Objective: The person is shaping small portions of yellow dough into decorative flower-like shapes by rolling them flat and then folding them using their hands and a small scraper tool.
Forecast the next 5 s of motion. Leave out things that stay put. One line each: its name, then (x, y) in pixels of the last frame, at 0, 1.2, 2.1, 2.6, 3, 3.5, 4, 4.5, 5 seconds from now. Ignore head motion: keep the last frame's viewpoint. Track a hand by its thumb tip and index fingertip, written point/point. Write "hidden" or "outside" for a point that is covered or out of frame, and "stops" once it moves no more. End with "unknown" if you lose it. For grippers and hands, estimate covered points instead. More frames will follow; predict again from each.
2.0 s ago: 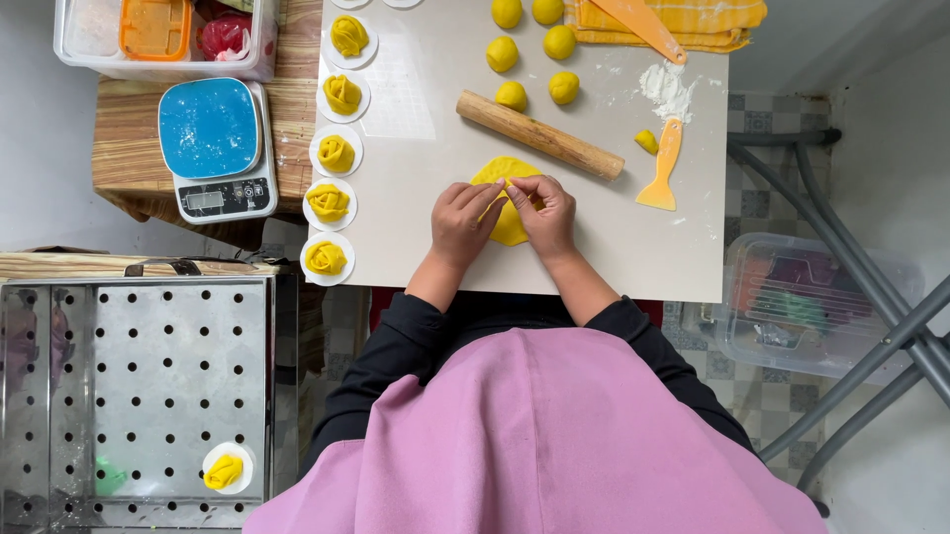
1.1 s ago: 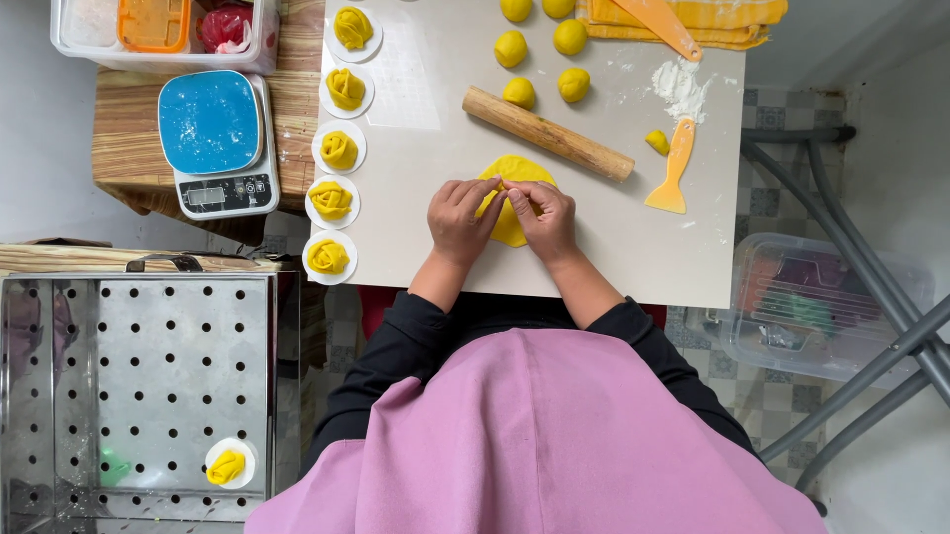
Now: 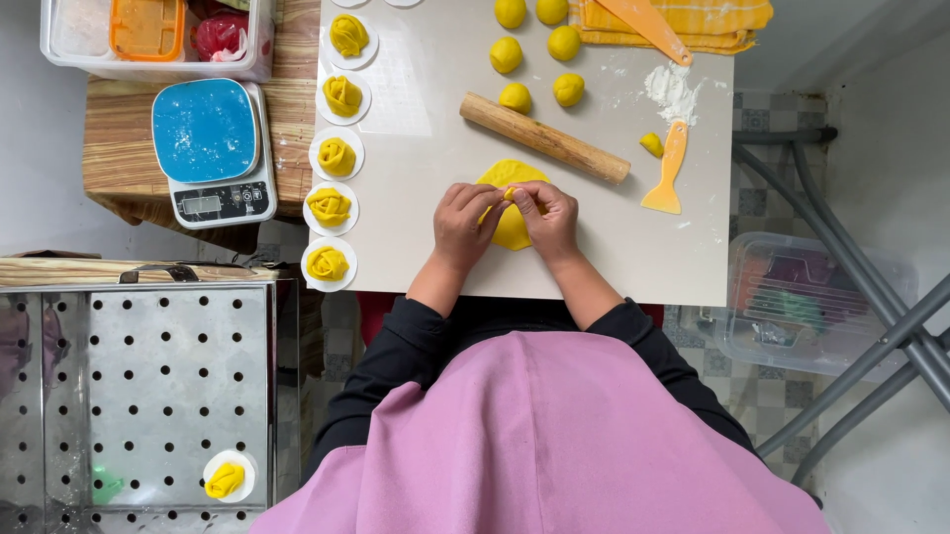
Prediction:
small orange plastic scraper: (669, 169) (669, 169) (669, 169) (669, 169) (669, 169) (669, 169) (669, 169) (676, 166) (742, 133)
tiny yellow dough bud: (509, 194) (519, 192) (514, 208) (557, 205) (556, 208) (542, 207) hidden hidden hidden
left hand: (505, 199)/(505, 192) (518, 204)/(519, 188) (477, 184)/(488, 168) (514, 210)/(516, 195) (517, 206)/(514, 197) (525, 210)/(519, 197) (523, 208)/(516, 198) (505, 211)/(515, 202) (509, 216)/(516, 199)
right hand: (520, 189)/(512, 185) (521, 194)/(518, 187) (507, 212)/(511, 200) (545, 197)/(543, 191) (551, 210)/(548, 203) (547, 210)/(541, 205) (560, 208)/(556, 202) (660, 173)/(703, 151) (724, 146)/(748, 133)

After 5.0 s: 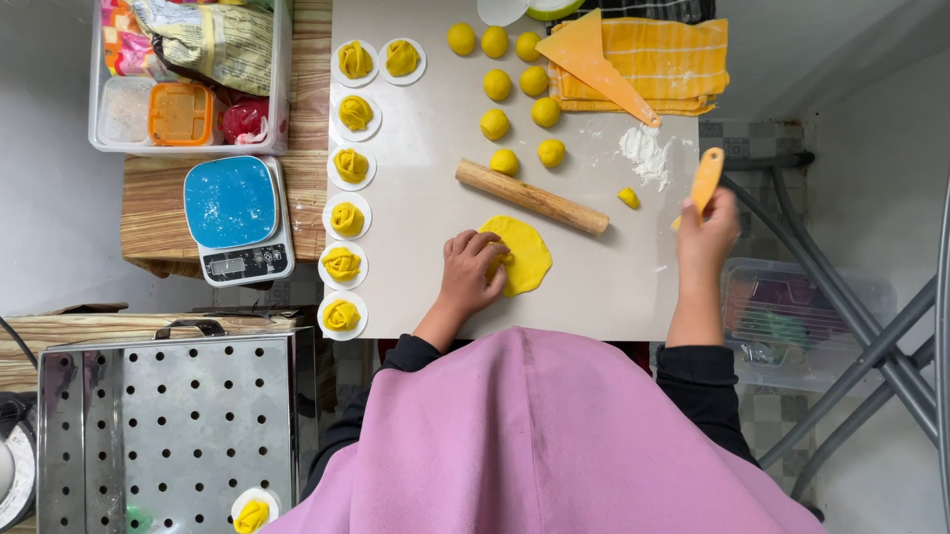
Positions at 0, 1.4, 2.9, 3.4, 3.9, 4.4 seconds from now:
small orange plastic scraper: (702, 187) (699, 145) (547, 249) (528, 258) (533, 267) (553, 280)
left hand: (498, 269)/(504, 254) (502, 261)/(501, 251) (504, 262)/(501, 252) (500, 254)/(502, 250) (500, 258)/(501, 251) (505, 269)/(492, 230)
right hand: (683, 204)/(704, 192) (686, 150)/(693, 142) (536, 251)/(538, 244) (520, 263)/(520, 257) (524, 270)/(524, 265) (546, 286)/(546, 285)

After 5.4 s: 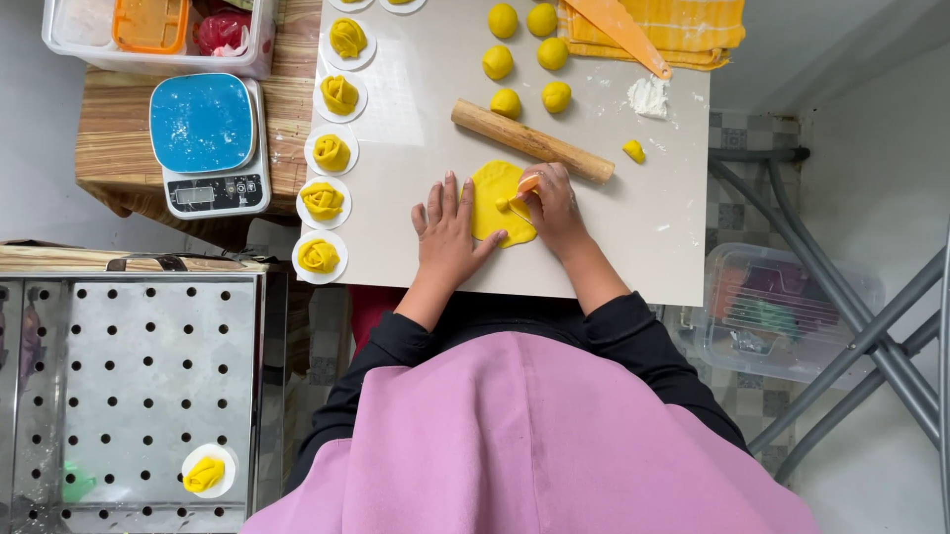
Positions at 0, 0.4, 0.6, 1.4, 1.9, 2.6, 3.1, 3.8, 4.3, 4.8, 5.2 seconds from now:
small orange plastic scraper: (525, 187) (526, 184) (531, 181) (622, 171) (576, 170) (674, 171) (722, 145) (698, 81) (727, 116) (705, 159) (625, 167)
wooden rolling pin: (533, 139) (533, 139) (533, 139) (533, 139) (533, 140) (674, 81) (707, 71) (661, 42) stops
right hand: (517, 191)/(526, 192) (516, 193)/(526, 194) (521, 192)/(532, 192) (612, 166)/(607, 165) (599, 166)/(583, 134) (680, 177)/(701, 153) (707, 130)/(732, 115) (698, 76)/(698, 58) (730, 97)/(718, 80) (713, 137)/(701, 138) (603, 160)/(620, 150)

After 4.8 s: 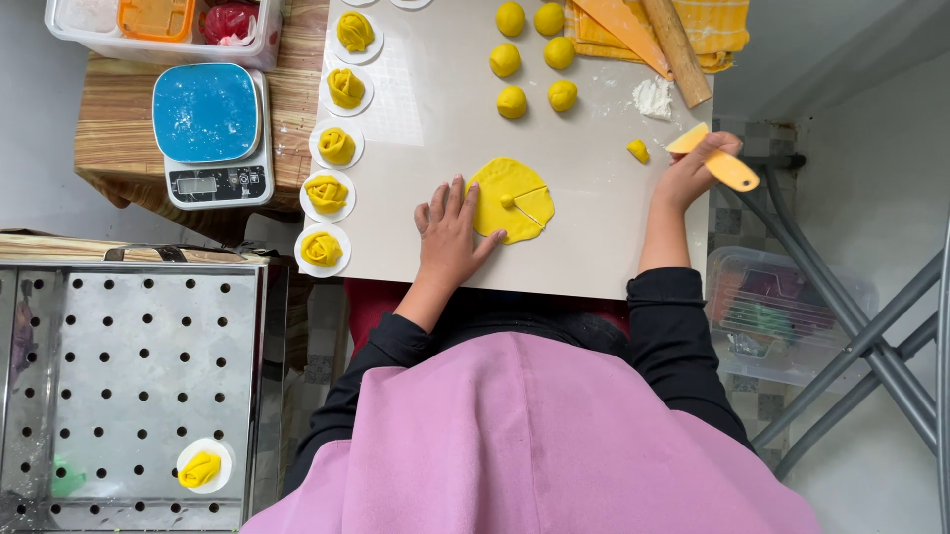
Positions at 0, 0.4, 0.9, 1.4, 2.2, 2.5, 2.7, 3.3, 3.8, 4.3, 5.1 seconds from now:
small orange plastic scraper: (714, 159) (636, 164) (536, 171) (518, 170) (506, 130) (499, 115) (502, 134) (486, 210) (479, 226) (465, 219) (484, 184)
left hand: (501, 232)/(476, 186) (503, 231)/(476, 186) (505, 236)/(482, 187) (507, 250)/(501, 202) (508, 247)/(500, 202) (510, 247)/(499, 200) (507, 243)/(491, 196) (487, 222)/(468, 185) (480, 219)/(479, 205) (473, 214)/(476, 207) (482, 191)/(486, 185)
right hand: (723, 136)/(710, 138) (615, 156)/(631, 147) (511, 178)/(516, 165) (500, 182)/(504, 168) (492, 144)/(496, 133) (489, 124)/(493, 117) (489, 131)/(487, 125) (487, 201)/(481, 194) (473, 219)/(474, 212) (481, 218)/(479, 206) (579, 135)/(576, 124)

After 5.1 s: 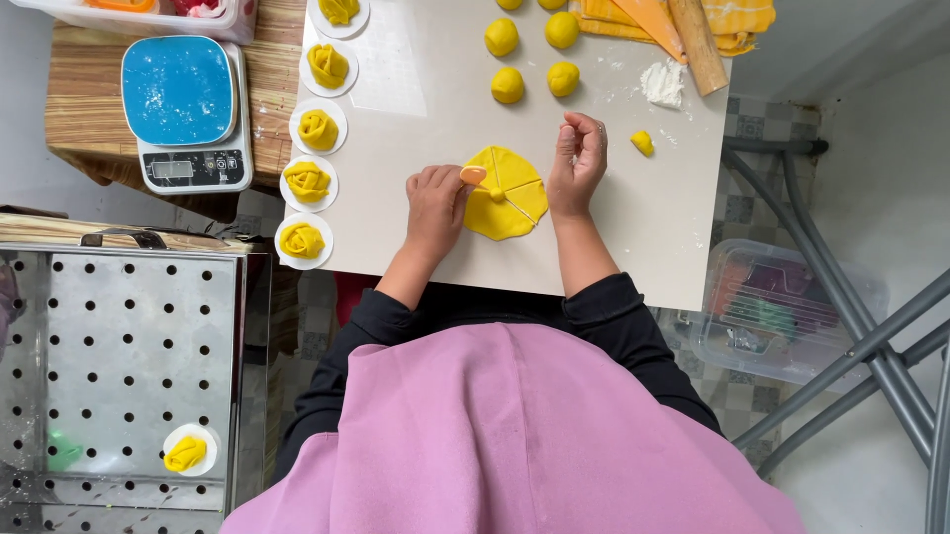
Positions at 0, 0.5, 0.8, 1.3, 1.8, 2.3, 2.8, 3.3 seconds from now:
small orange plastic scraper: (471, 177) (478, 177) (477, 174) (445, 163) (431, 176) (470, 195) (481, 197) (475, 217)
left hand: (468, 185)/(474, 178) (476, 184)/(482, 180) (472, 178)/(476, 177) (441, 171)/(441, 173) (444, 197)/(443, 191) (480, 211)/(475, 201) (485, 208)/(483, 202) (477, 225)/(478, 217)

